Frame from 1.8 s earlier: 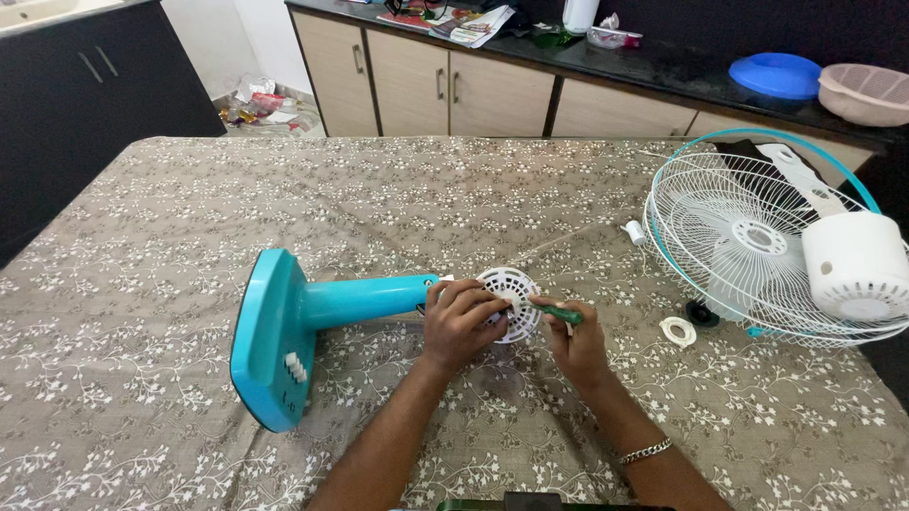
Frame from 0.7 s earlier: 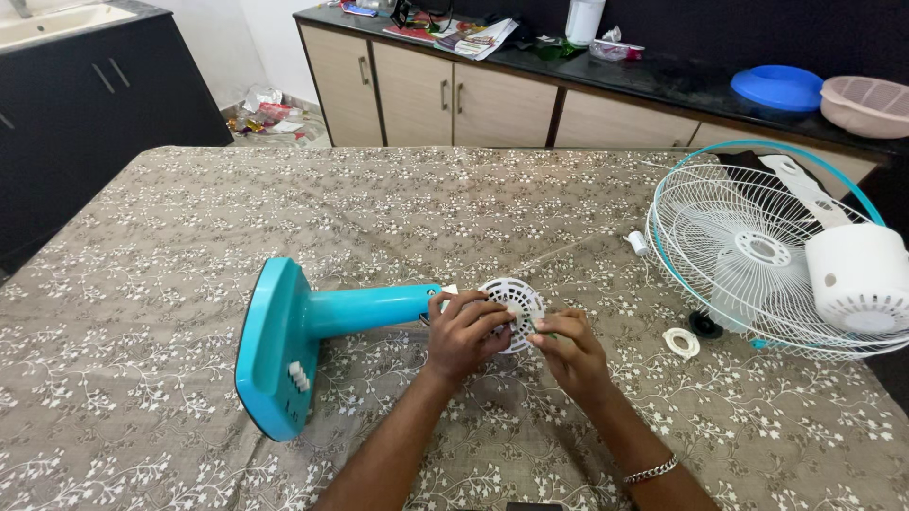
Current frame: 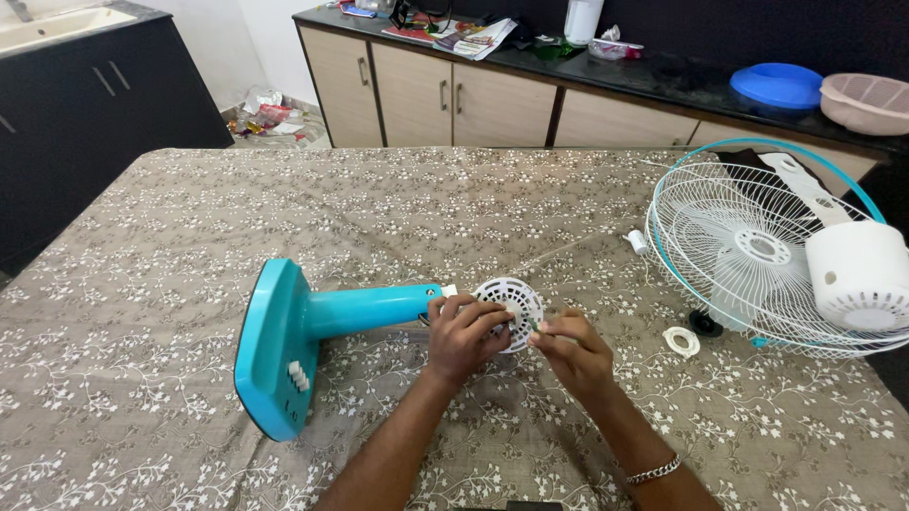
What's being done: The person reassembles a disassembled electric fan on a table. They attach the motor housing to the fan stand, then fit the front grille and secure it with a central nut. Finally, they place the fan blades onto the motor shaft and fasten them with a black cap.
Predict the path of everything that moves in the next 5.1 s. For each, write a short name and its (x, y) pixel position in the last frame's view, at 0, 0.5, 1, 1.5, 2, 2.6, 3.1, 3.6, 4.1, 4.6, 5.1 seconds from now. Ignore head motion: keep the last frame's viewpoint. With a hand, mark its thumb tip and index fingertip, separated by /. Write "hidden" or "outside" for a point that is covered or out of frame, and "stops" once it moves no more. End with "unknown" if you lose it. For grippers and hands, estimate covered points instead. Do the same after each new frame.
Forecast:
right hand: (533, 347)/(533, 340) (532, 348)/(540, 329) (545, 337)/(541, 324) (538, 341)/(538, 330) (533, 343)/(528, 337) (533, 337)/(532, 327) (539, 342)/(532, 328) (534, 338)/(535, 321) (535, 342)/(529, 332) (541, 341)/(554, 317) (504, 360)/(541, 296)

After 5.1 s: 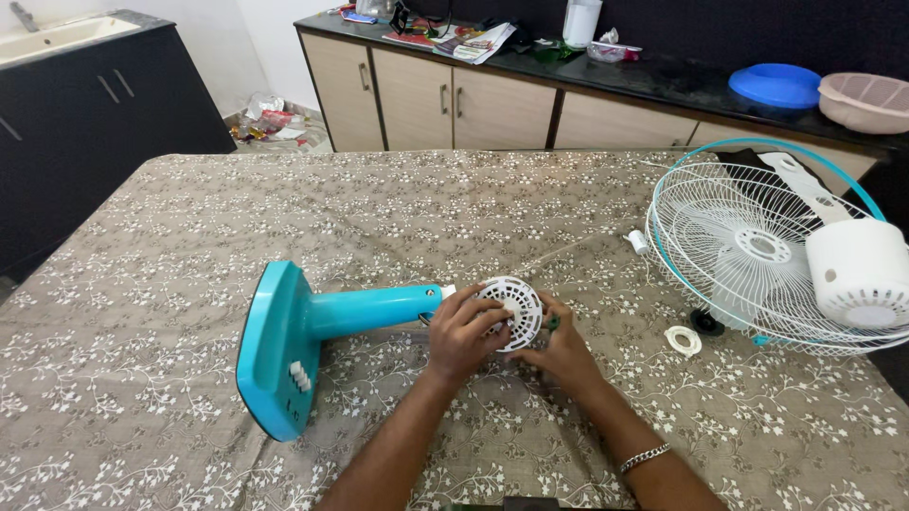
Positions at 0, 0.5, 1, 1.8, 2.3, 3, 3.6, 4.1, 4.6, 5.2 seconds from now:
green-handled screwdriver: (551, 322) (551, 326) (564, 300) (531, 292) (542, 287) (527, 296) hidden hidden hidden hidden
right hand: (507, 359)/(543, 295) (508, 355)/(537, 307) (554, 302)/(550, 289) (534, 295)/(533, 277) (543, 295)/(545, 272) (534, 297)/(530, 280) (500, 323)/(490, 311) (502, 326)/(497, 312) (509, 312)/(498, 298) (511, 312)/(501, 304)

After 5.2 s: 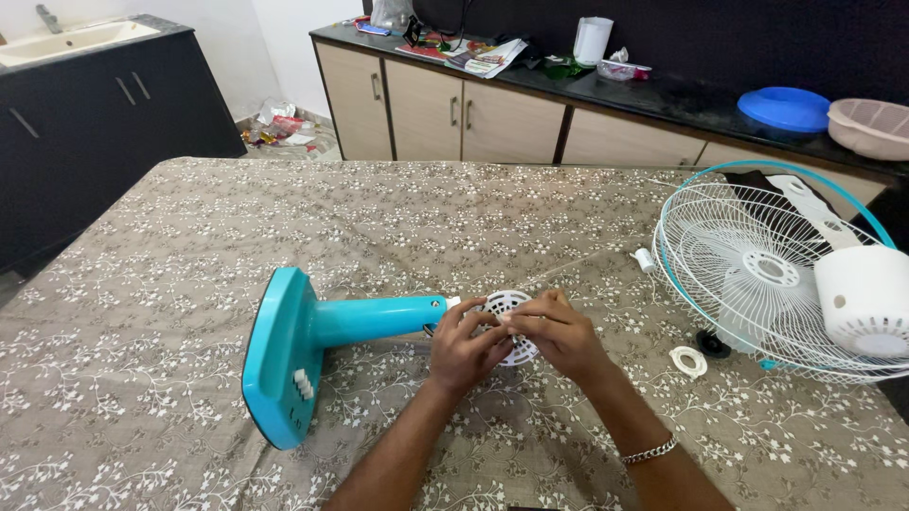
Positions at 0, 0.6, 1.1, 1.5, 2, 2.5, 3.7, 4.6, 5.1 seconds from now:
right hand: (516, 331)/(507, 322) (511, 328)/(506, 318) (514, 329)/(509, 318) (523, 322)/(516, 307) (510, 329)/(504, 318) (511, 333)/(498, 326) (519, 330)/(511, 313) (520, 328)/(511, 318) (522, 324)/(509, 303)

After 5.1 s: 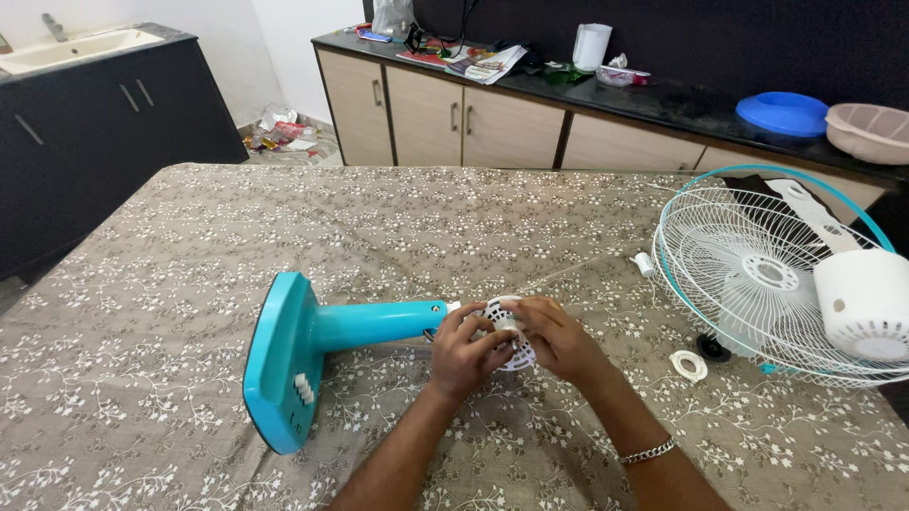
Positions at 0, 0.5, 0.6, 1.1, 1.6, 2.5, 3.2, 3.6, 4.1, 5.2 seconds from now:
green-handled screwdriver: hidden hidden hidden hidden (536, 304) (548, 369) (534, 357) hidden hidden hidden
left hand: (515, 346)/(507, 336) (512, 344)/(508, 333) (511, 344)/(505, 332) (515, 345)/(507, 333) (513, 340)/(506, 331) (514, 336)/(511, 325) (511, 334)/(508, 323) stops
right hand: (521, 328)/(508, 307) (516, 329)/(504, 320) (513, 331)/(505, 324) (510, 336)/(499, 326) (529, 313)/(532, 297) (536, 378)/(550, 363) (528, 368)/(531, 341) (512, 366)/(510, 346) (523, 356)/(515, 344) (530, 355)/(522, 339)

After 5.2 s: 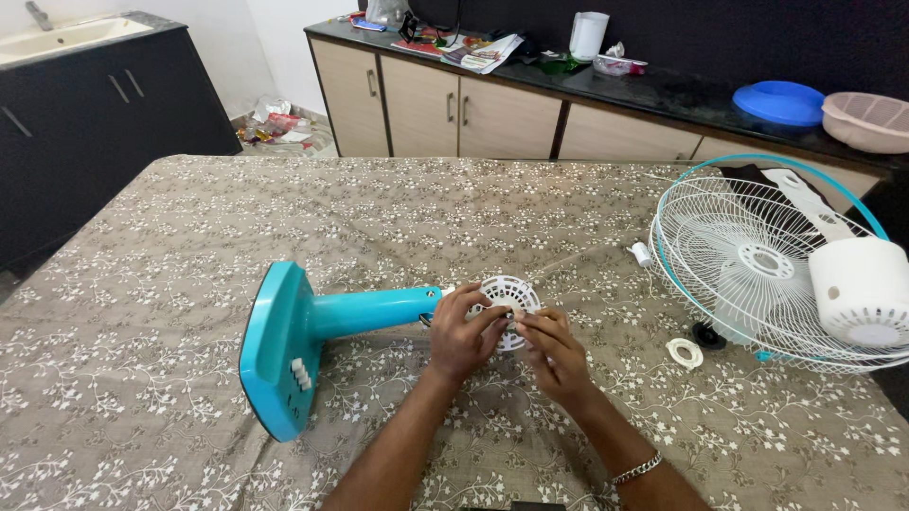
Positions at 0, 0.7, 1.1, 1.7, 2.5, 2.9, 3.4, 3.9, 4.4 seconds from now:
right hand: (526, 342)/(518, 326) (510, 351)/(516, 337) (512, 348)/(517, 330) (520, 349)/(512, 334) (519, 351)/(520, 333) (517, 355)/(513, 343) (513, 348)/(515, 333) (517, 346)/(515, 332) (512, 354)/(508, 344)

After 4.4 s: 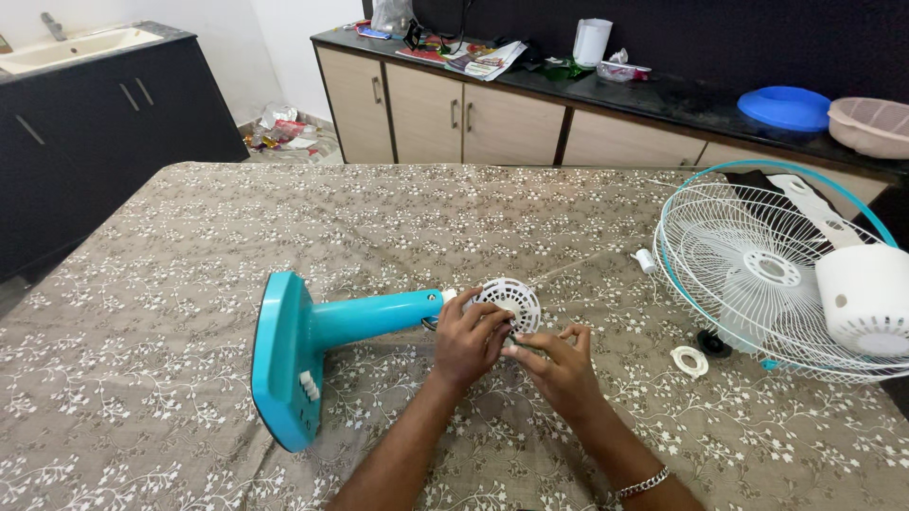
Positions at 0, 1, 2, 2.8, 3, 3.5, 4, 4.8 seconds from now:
green-handled screwdriver: (525, 343) hidden (573, 330) (580, 349) stops
white plastic ring nut: (690, 361) (690, 361) (690, 361) (690, 361) (690, 361) (671, 358) (669, 359) (652, 349)
left hand: (508, 325)/(507, 314) (505, 326)/(505, 314) (505, 340)/(503, 331) (510, 367)/(508, 334) (495, 368)/(497, 318) (469, 342)/(491, 306) (480, 358)/(487, 313) (479, 361)/(492, 315)
right hand: (515, 362)/(511, 352) (508, 365)/(509, 352) (561, 328)/(569, 320) (585, 323)/(598, 325) (607, 334)/(629, 323) (644, 349)/(679, 328) (646, 361)/(672, 352) (641, 344)/(662, 338)

